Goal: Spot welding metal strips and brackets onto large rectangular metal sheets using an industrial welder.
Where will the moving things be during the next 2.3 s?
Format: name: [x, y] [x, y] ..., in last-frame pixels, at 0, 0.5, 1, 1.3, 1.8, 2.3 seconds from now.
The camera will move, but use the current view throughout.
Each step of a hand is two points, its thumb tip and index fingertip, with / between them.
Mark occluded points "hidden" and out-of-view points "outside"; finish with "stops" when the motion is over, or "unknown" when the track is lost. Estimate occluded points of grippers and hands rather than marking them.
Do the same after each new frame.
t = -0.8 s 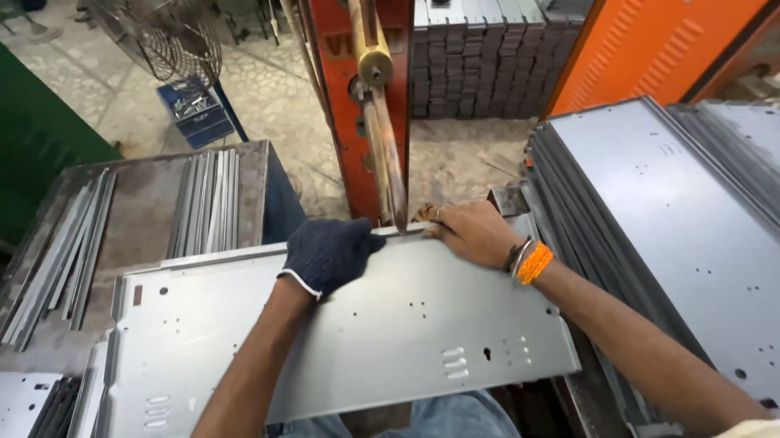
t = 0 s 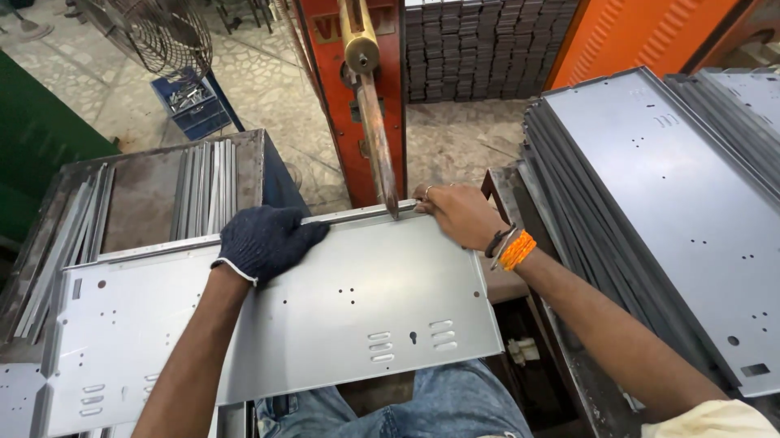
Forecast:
left hand: [325, 228]/[294, 240] [327, 225]/[293, 240] [325, 225]/[290, 239] [325, 223]/[293, 237] [334, 222]/[310, 231] [330, 226]/[307, 233]
right hand: [422, 205]/[422, 200] [424, 202]/[422, 200] [423, 204]/[435, 207] [423, 205]/[426, 205] [427, 205]/[430, 206] [435, 210]/[438, 211]

